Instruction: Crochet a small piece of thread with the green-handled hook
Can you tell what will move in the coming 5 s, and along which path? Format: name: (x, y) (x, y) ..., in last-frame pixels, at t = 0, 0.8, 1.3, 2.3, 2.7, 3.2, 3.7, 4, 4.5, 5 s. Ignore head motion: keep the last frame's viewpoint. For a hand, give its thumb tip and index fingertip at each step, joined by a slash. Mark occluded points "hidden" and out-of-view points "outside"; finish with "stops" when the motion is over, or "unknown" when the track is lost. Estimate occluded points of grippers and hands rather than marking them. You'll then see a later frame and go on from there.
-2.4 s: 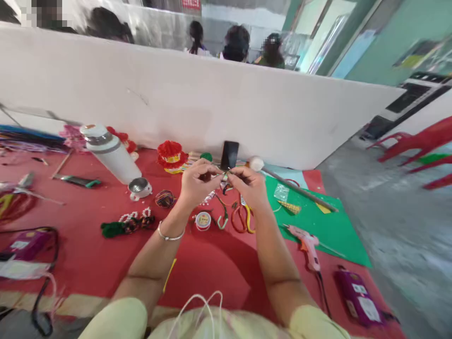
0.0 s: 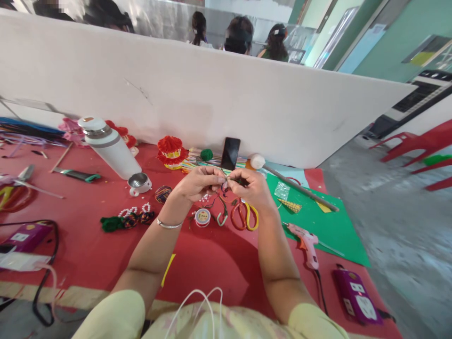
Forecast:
green-handled crochet hook: (240, 181) (239, 181) (240, 179) (238, 174) (235, 174) (237, 177) (245, 181) (242, 180) (250, 174) (252, 176)
small multicolored crochet piece: (226, 181) (226, 181) (226, 179) (225, 175) (221, 175) (216, 173) (225, 170) stops
left hand: (229, 181)/(222, 181) (228, 180)/(223, 180) (230, 180)/(224, 177) (224, 161)/(228, 160) (223, 164)/(219, 161) (217, 159)/(212, 159) (226, 166)/(220, 149) (221, 165)/(219, 155) (222, 172)/(222, 160) (221, 170)/(221, 161)
right hand: (228, 182)/(228, 185) (228, 182)/(228, 184) (227, 180)/(228, 182) (231, 171)/(226, 174) (228, 175)/(221, 172) (229, 173)/(223, 173) (233, 166)/(226, 179) (232, 170)/(225, 174) (241, 167)/(234, 174) (239, 169)/(233, 176)

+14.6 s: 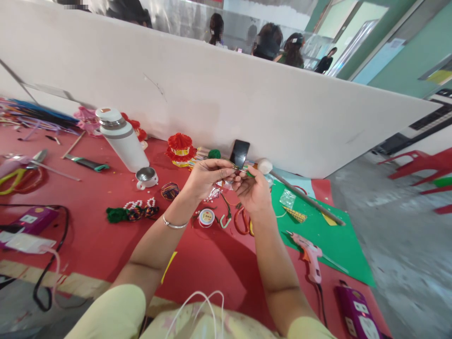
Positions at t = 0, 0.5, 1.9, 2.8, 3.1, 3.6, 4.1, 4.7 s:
green-handled crochet hook: hidden (252, 175) (256, 187) (258, 189) (254, 190) (257, 185) (248, 187) (259, 185)
left hand: (236, 170)/(231, 167) (237, 170)/(231, 166) (232, 168)/(229, 154) (231, 167)/(230, 156) (226, 167)/(229, 158) (235, 173)/(234, 158) stops

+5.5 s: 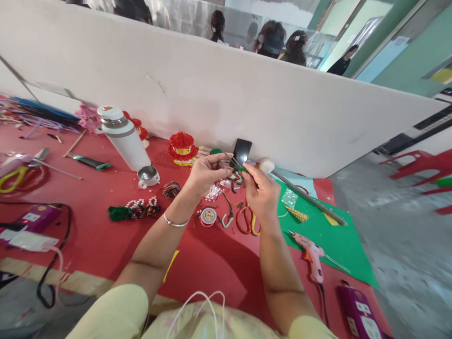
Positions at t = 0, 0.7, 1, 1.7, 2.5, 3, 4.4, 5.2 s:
green-handled crochet hook: (247, 172) (262, 177) (280, 188) (259, 193) (267, 180) (269, 180) (271, 191) (263, 193)
small multicolored crochet piece: (234, 169) (233, 168) (234, 169) (235, 167) (242, 171) (243, 172) (237, 172) (236, 172)
left hand: (236, 173)/(235, 158) (233, 166)/(230, 156) (235, 167)/(231, 158) (235, 163)/(231, 161) (241, 171)/(239, 168) (242, 172)/(237, 175) (238, 168)/(233, 170) (238, 169)/(235, 166)
right hand: (245, 174)/(240, 165) (256, 172)/(251, 172) (276, 178)/(256, 177) (245, 180)/(238, 173) (247, 172)/(253, 173) (259, 168)/(252, 162) (250, 175)/(245, 178) (243, 178)/(239, 178)

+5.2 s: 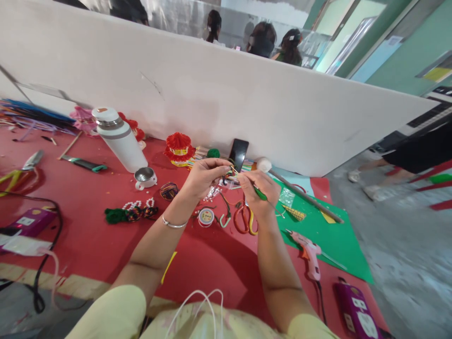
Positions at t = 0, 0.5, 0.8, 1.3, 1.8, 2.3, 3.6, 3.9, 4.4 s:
green-handled crochet hook: (258, 192) (262, 185) (262, 186) (262, 186) (260, 187) (259, 190) (239, 182) (233, 179) (271, 170)
small multicolored crochet piece: (232, 172) (233, 173) (233, 172) (235, 172) (231, 173) (231, 171) (223, 165) (220, 164) (225, 168)
left hand: (234, 169)/(231, 166) (233, 169)/(230, 166) (234, 168)/(230, 167) (235, 167)/(232, 167) (230, 167)/(229, 170) (230, 164)/(231, 166) (224, 156)/(220, 159) (222, 155)/(218, 158) (226, 156)/(222, 159)
right hand: (239, 178)/(235, 178) (242, 174)/(238, 175) (241, 173)/(239, 174) (244, 171)/(239, 172) (242, 173)/(237, 173) (240, 176)/(236, 174) (251, 175)/(259, 171) (241, 175)/(248, 172) (278, 166)/(264, 163)

